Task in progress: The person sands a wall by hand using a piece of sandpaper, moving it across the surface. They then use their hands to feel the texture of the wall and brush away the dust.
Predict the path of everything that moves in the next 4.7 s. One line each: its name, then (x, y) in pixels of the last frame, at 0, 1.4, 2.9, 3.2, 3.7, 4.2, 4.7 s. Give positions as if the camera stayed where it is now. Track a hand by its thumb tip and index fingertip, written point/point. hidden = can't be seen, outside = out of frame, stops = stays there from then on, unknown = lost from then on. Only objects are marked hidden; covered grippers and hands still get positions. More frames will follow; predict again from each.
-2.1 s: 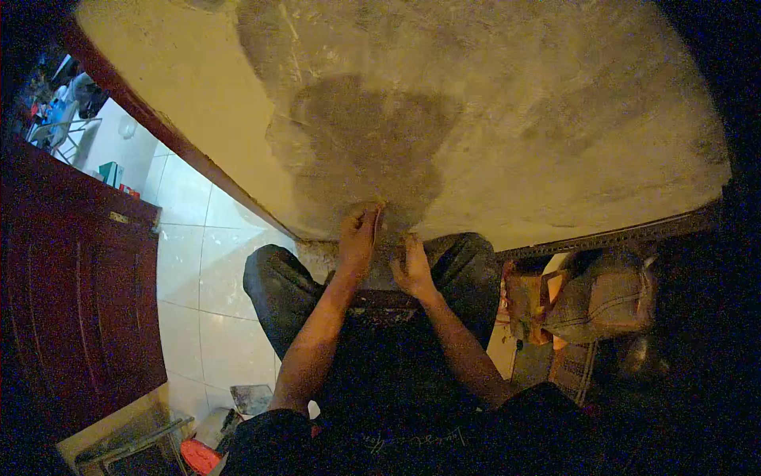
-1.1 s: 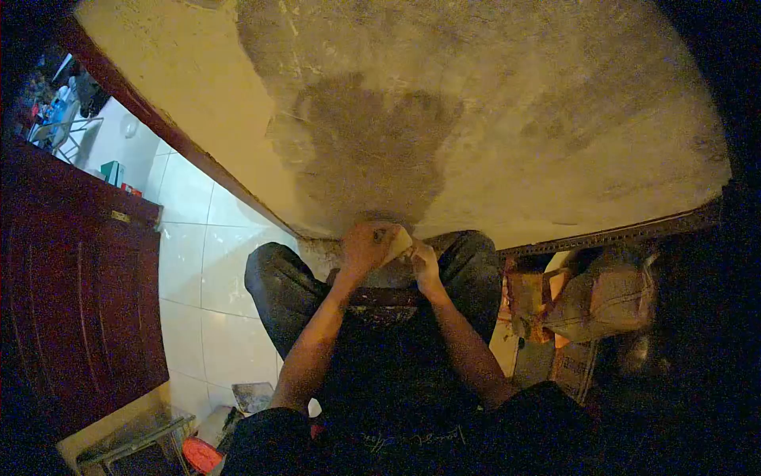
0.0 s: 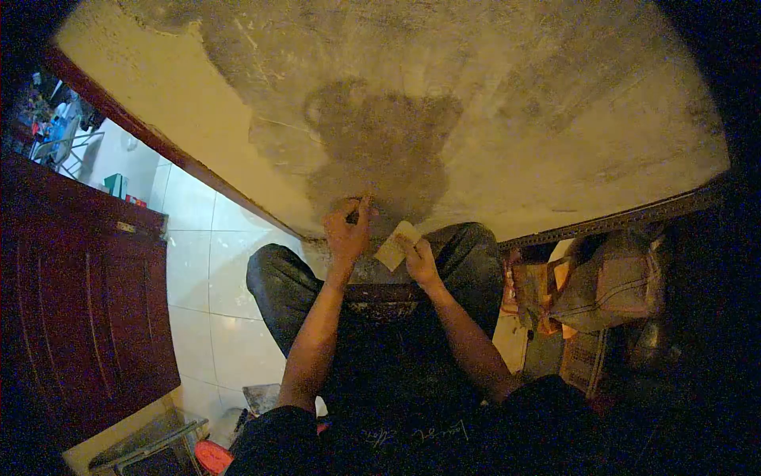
small piece of sandpaper: (396, 244) (396, 245) (450, 230) (472, 226) (423, 220) (457, 233) (456, 228)
left hand: (369, 200)/(370, 209) (368, 204)/(365, 213) (464, 231)/(455, 230) (451, 233)/(447, 230) (440, 222)/(434, 219) (443, 240)/(444, 231) (446, 239)/(446, 227)
right hand: (400, 240)/(395, 240) (397, 243)/(397, 244) (450, 231)/(442, 222) (469, 228)/(460, 219) (426, 234)/(424, 229) (449, 229)/(470, 222) (448, 227)/(459, 222)

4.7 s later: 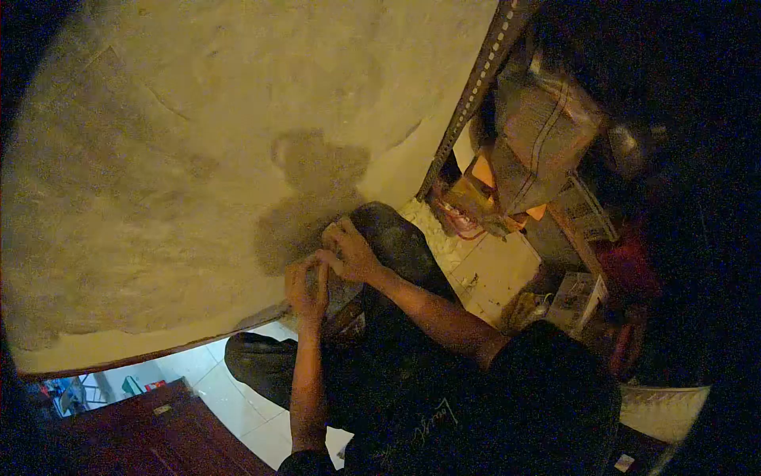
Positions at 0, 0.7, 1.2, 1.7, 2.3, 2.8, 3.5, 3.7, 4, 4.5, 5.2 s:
small piece of sandpaper: (326, 249) (321, 255) (319, 262) (316, 255) (319, 257) (321, 259) (316, 259) (315, 256) (316, 259) (318, 259) (384, 180)
left hand: (323, 265)/(314, 259) (303, 264)/(301, 273) (315, 267)/(308, 264) (307, 264)/(313, 258) (318, 268)/(307, 254) (320, 276)/(312, 264) (308, 270)/(307, 264) (308, 271)/(306, 264) (312, 273)/(307, 266) (309, 265)/(306, 266) (283, 266)/(284, 262)
right hand: (322, 252)/(327, 240) (325, 269)/(325, 252) (325, 280)/(318, 251) (322, 256)/(319, 244) (320, 256)/(312, 251) (324, 253)/(312, 254) (321, 256)/(315, 262) (319, 253)/(314, 258) (321, 258)/(319, 261) (317, 261)/(317, 262) (382, 176)/(390, 175)

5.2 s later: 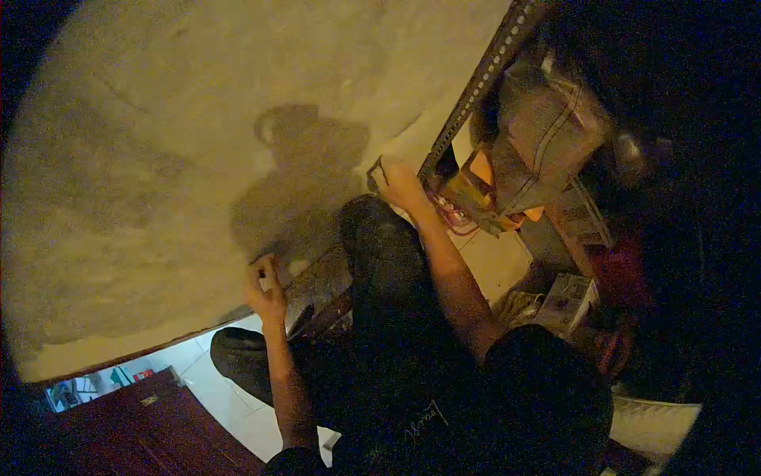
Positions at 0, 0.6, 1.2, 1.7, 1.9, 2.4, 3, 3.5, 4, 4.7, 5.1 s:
small piece of sandpaper: (377, 174) (393, 161) (395, 160) (394, 160) (386, 173) (386, 170) (407, 153) (389, 169) (386, 169) (417, 142) (385, 170)
left hand: (268, 262)/(268, 258) (238, 270)/(239, 268) (239, 270)/(242, 268) (239, 269)/(243, 268) (242, 269)/(246, 267) (238, 268)/(241, 268) (241, 270)/(243, 268) (240, 266)/(243, 267) (244, 267)/(244, 269) (245, 268)/(246, 266) (253, 261)/(255, 261)
right hand: (375, 169)/(384, 168) (390, 157)/(398, 158) (393, 161)/(402, 157) (388, 161)/(398, 158) (386, 168)/(395, 163) (384, 166)/(392, 162) (402, 154)/(410, 153) (387, 163)/(395, 160) (384, 166)/(392, 162) (413, 138)/(422, 140) (384, 170)/(392, 168)

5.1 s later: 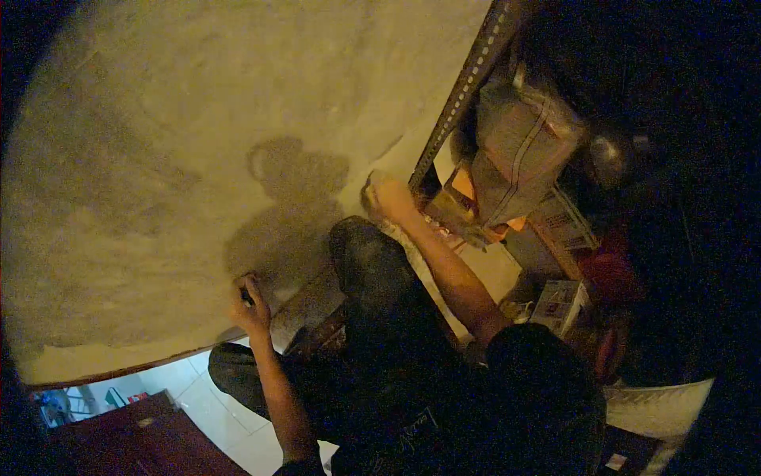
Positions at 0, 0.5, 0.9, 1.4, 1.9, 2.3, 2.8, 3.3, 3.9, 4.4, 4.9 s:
small piece of sandpaper: (370, 190) (356, 202) (396, 161) (396, 163) (409, 155) (364, 195) (366, 195) (384, 179) (419, 145) (372, 193) (378, 184)
right hand: (369, 190)/(377, 188) (358, 198)/(366, 193) (394, 157)/(402, 157) (397, 160)/(404, 161) (402, 157)/(410, 158) (366, 189)/(375, 187) (368, 183)/(378, 180) (382, 175)/(391, 174) (415, 143)/(422, 145) (370, 191)/(377, 188) (376, 180)/(385, 179)

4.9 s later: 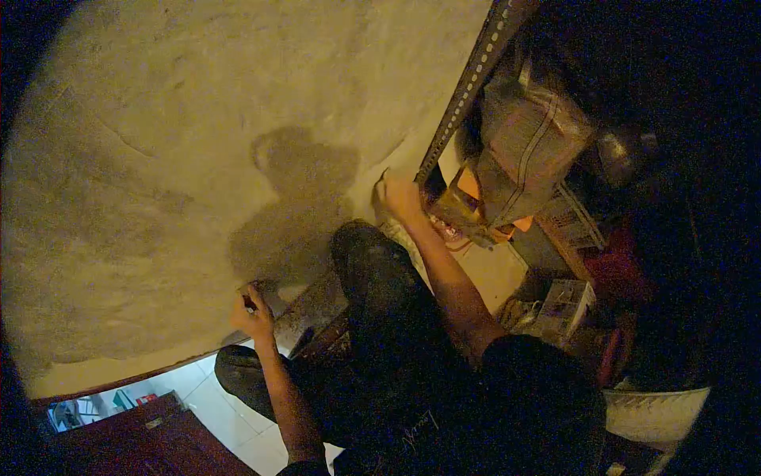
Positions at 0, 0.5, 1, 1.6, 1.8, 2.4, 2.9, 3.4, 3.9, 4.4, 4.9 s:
small piece of sandpaper: (382, 187) (411, 159) (419, 148) (395, 179) (419, 146) (404, 162) (369, 203) (391, 176) (418, 147) (399, 167) (424, 146)
right hand: (380, 183)/(389, 182) (407, 156)/(415, 156) (416, 144)/(423, 146) (394, 177)/(402, 175) (415, 143)/(424, 144) (400, 165)/(408, 162) (368, 201)/(375, 193) (391, 172)/(398, 172) (415, 145)/(424, 146) (398, 167)/(405, 163) (420, 137)/(429, 138)

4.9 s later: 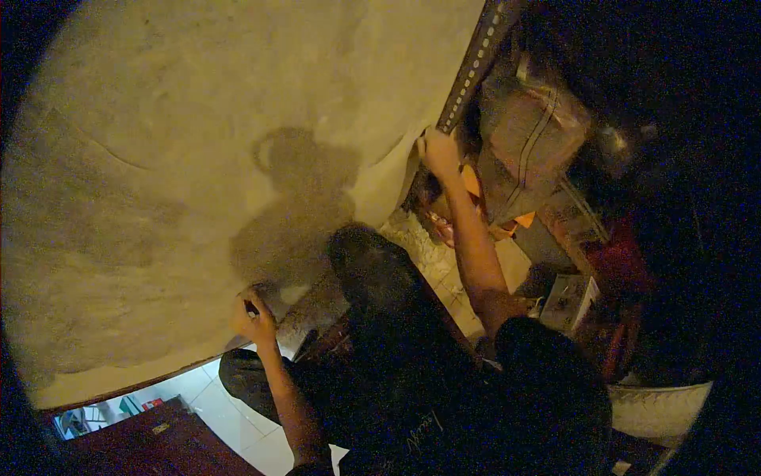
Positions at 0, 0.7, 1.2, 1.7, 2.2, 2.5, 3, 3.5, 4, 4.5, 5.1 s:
small piece of sandpaper: (422, 143) (419, 135) (392, 171) (364, 206) (394, 168) (373, 193) (377, 186) (420, 138) (365, 200) (409, 156) (360, 208)
right hand: (418, 135)/(427, 135) (415, 132)/(425, 133) (396, 169)/(402, 162) (362, 206)/(368, 201) (392, 168)/(401, 167) (372, 192)/(379, 188) (375, 177)/(382, 180) (418, 135)/(428, 137) (366, 199)/(373, 195) (406, 159)/(412, 156) (360, 215)/(366, 210)

